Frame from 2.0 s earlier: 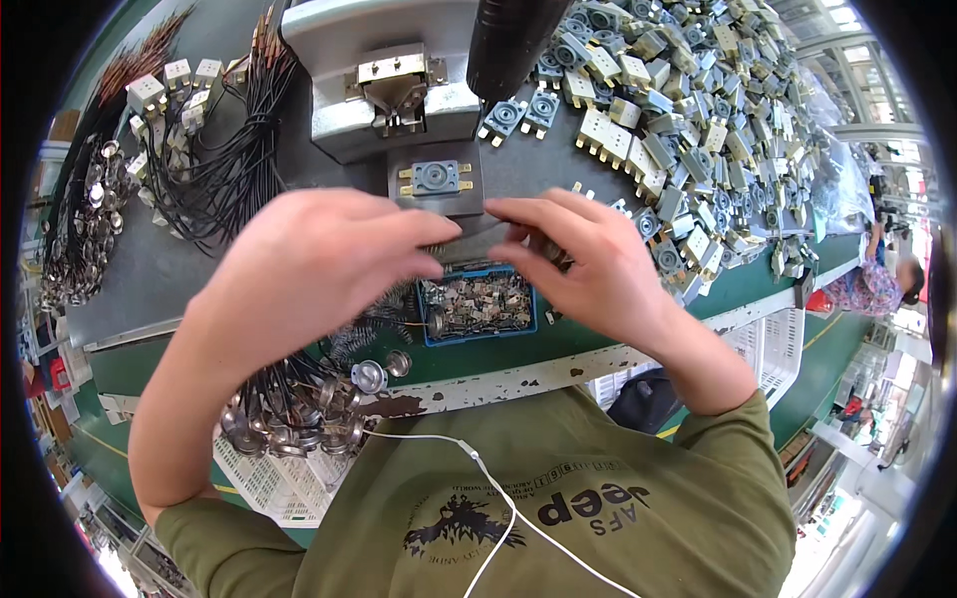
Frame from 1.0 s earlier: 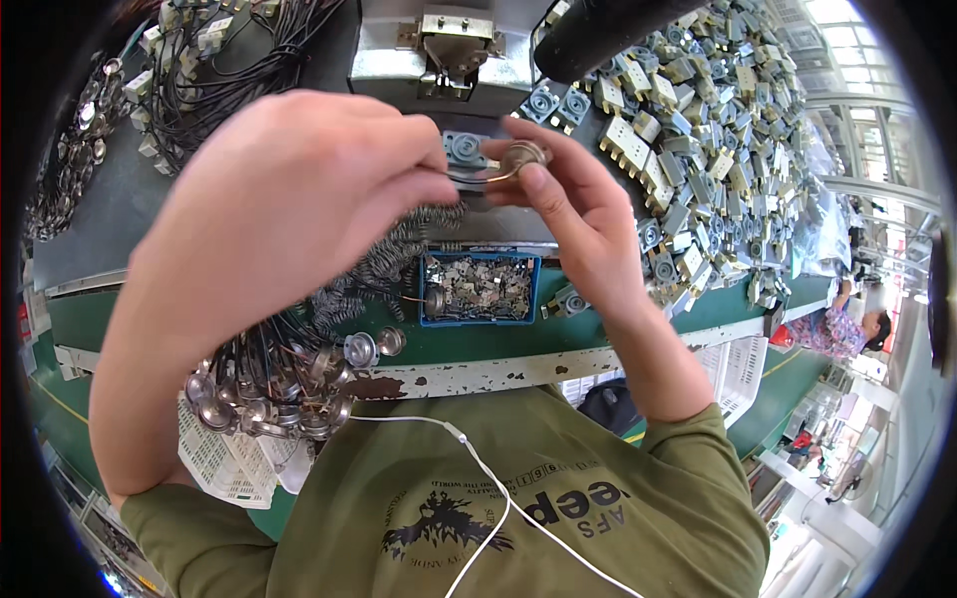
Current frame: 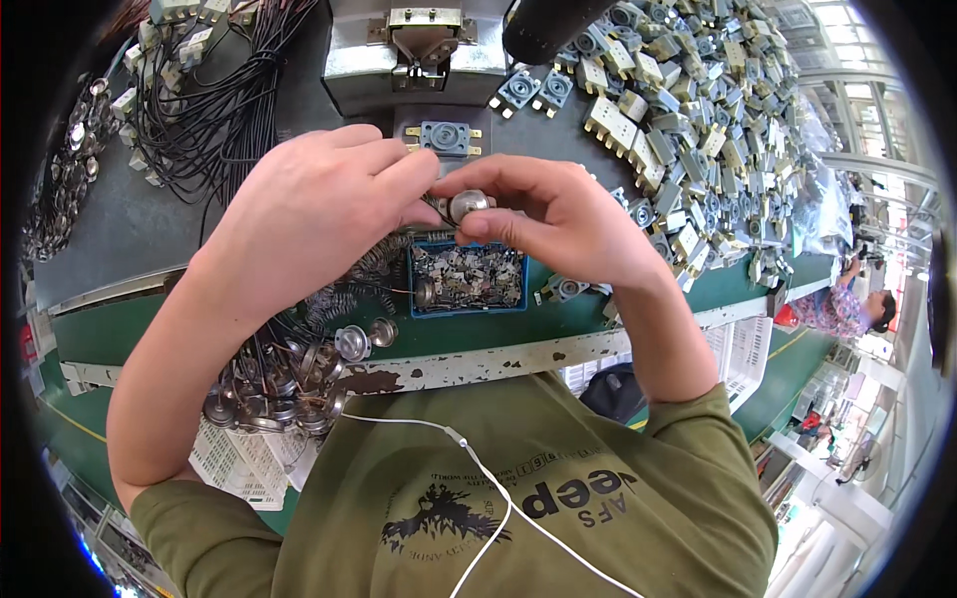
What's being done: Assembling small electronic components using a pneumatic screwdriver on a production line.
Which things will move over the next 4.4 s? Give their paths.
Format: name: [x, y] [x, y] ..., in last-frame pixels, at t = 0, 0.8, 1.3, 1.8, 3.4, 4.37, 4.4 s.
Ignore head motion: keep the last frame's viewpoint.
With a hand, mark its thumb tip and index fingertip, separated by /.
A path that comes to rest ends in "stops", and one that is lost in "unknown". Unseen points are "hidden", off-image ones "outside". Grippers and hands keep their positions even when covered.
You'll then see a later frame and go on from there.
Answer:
black powered screwdriver: [550, 22] [550, 22] [550, 22] [590, 19] outside [644, 14] [644, 15]
round metal capsule with black lead: [470, 206] [477, 196] [449, 139] stops
left hand: [424, 215]/[398, 187] [428, 215]/[399, 191] [423, 151]/[439, 119] stops
right hand: [465, 225]/[439, 188] [469, 230]/[462, 172] [742, 51]/[777, 10] outside unknown

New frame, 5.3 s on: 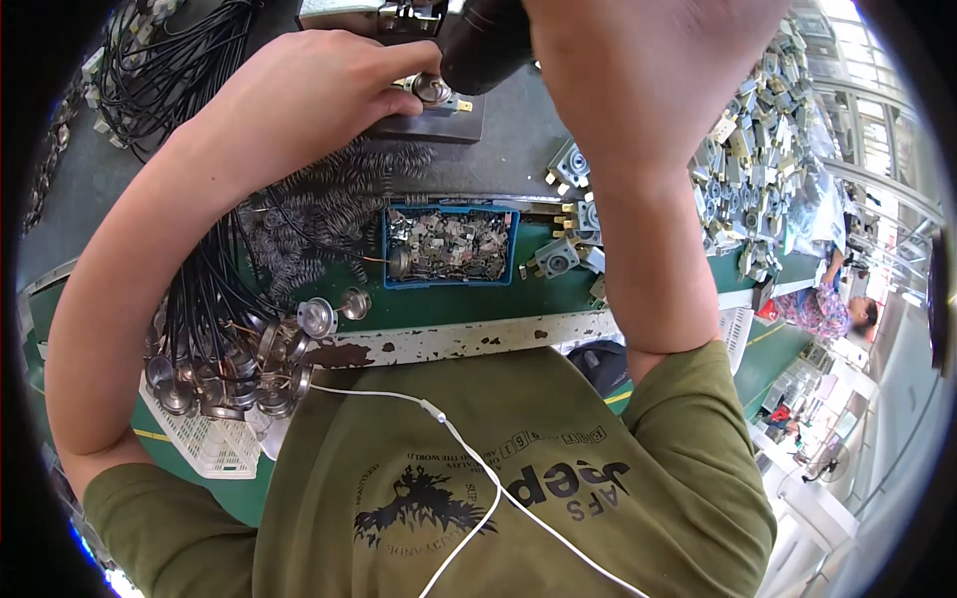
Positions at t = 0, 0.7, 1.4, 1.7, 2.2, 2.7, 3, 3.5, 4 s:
black powered screwdriver: [493, 37] outside hidden outside outside outside outside [414, 3] outside
left hand: [404, 99]/[417, 71] [453, 266]/[452, 258] [428, 246]/[438, 226] [399, 147]/[388, 134] [395, 109]/[377, 97] [375, 116]/[378, 103] [377, 114]/[381, 102] [391, 106]/[364, 88] [401, 107]/[385, 79]

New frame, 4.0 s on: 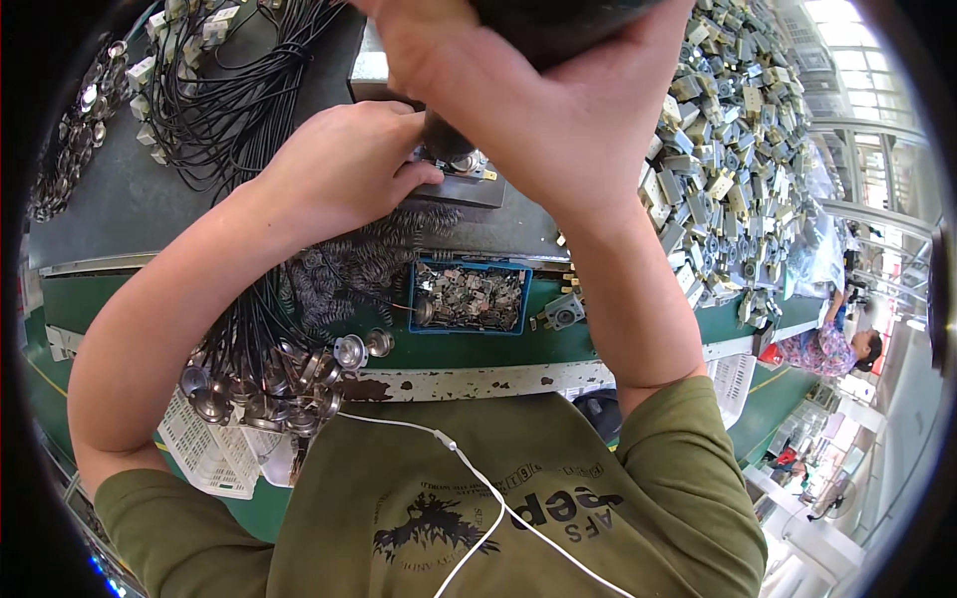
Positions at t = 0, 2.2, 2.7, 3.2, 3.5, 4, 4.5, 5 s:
black powered screwdriver: [538, 22] [557, 12] stops
gray thermostat housing with brass terminals: hidden hidden hidden hidden [489, 162] [460, 159] stops
small coil spring: hidden hidden hidden hidden hidden [381, 133] [404, 104] [407, 130]
left hand: [433, 169]/[419, 141] [326, 159]/[342, 146] [338, 154]/[336, 148] [342, 137]/[340, 120] [355, 145]/[366, 120] [358, 142]/[380, 105] [361, 104]/[402, 33] [330, 125]/[350, 103]

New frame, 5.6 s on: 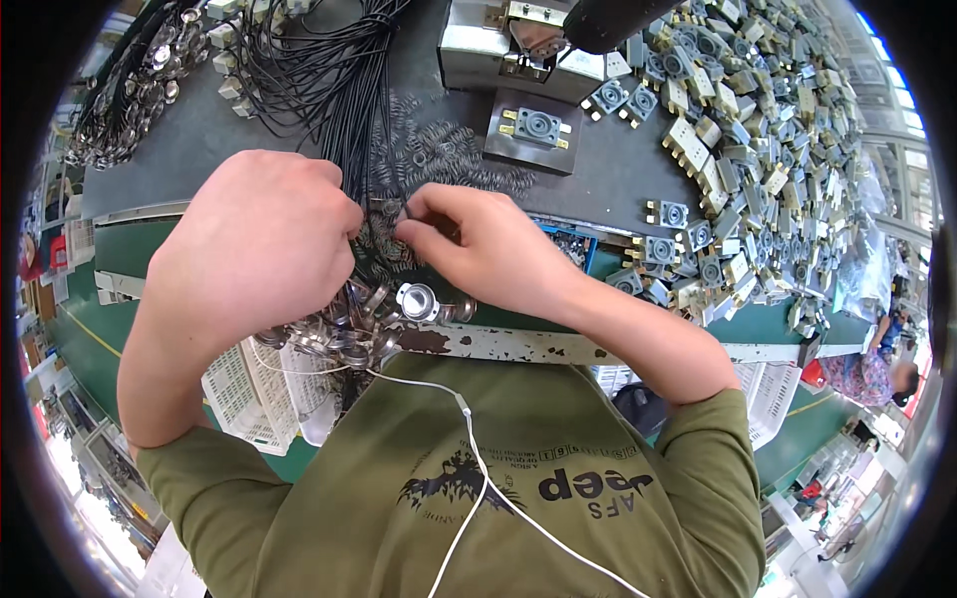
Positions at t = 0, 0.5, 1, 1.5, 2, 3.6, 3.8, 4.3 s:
round metal capsule with black lead: hidden [494, 289] [515, 303] hidden hidden [593, 142] [563, 172] [540, 208]
left hand: [322, 246]/[327, 238] [351, 268]/[335, 274] [369, 259]/[384, 247] [527, 120]/[528, 101] [534, 124]/[528, 110] [496, 159]/[509, 143] [479, 175]/[500, 153] [502, 214]/[495, 175]
right hand: [407, 231]/[424, 232] [440, 206]/[423, 212] [458, 244]/[437, 229] [500, 254]/[477, 238] [506, 268]/[480, 252] [628, 133]/[592, 101] [563, 184]/[536, 156] [547, 223]/[520, 184]

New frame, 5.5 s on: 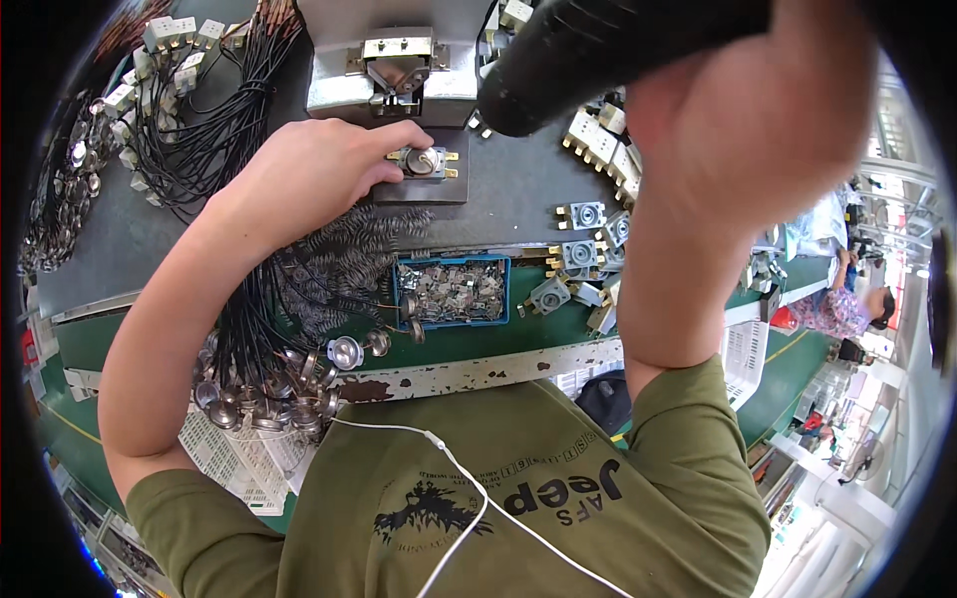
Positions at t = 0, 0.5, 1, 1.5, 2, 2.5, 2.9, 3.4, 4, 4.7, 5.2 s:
black powered screwdriver: [628, 45] outside outside outside [594, 29] [524, 58] [469, 113] [502, 124] [627, 51] outside [402, 16]
left hand: [393, 172]/[413, 142] [393, 173]/[414, 144] [393, 176]/[418, 146] [392, 175]/[415, 145] [395, 171]/[417, 139] [391, 172]/[413, 140] [391, 170]/[412, 139] [393, 168]/[412, 144] [468, 302]/[464, 293] [459, 301]/[471, 278] [442, 285]/[449, 265]

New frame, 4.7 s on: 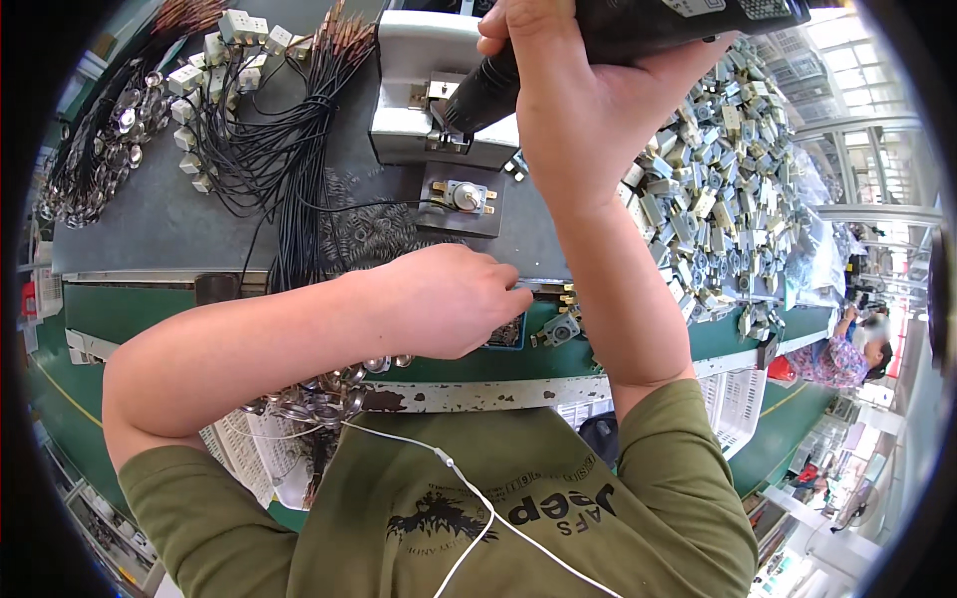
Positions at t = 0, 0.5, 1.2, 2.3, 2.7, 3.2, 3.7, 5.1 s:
black powered screwdriver: [613, 30] [466, 67] [503, 138] [463, 77] [448, 84] [620, 121] [526, 76] [526, 76]
gray thermostat housing with brass terminals: [566, 161] [566, 161] [566, 161] [566, 161] [566, 161] [566, 161] [558, 152] [452, 193]
left hand: [479, 324]/[492, 305] [467, 307]/[475, 289] [436, 208]/[431, 198] [429, 200]/[408, 176] [433, 200]/[429, 173] [445, 229]/[463, 203] [178, 29]/[179, 4] [316, 165]/[325, 139]
right hand: outside outside [467, 45]/outside [375, 70]/outside [378, 99]/outside [645, 14]/[708, 11] [552, 162]/[551, 143] [456, 223]/[446, 202]

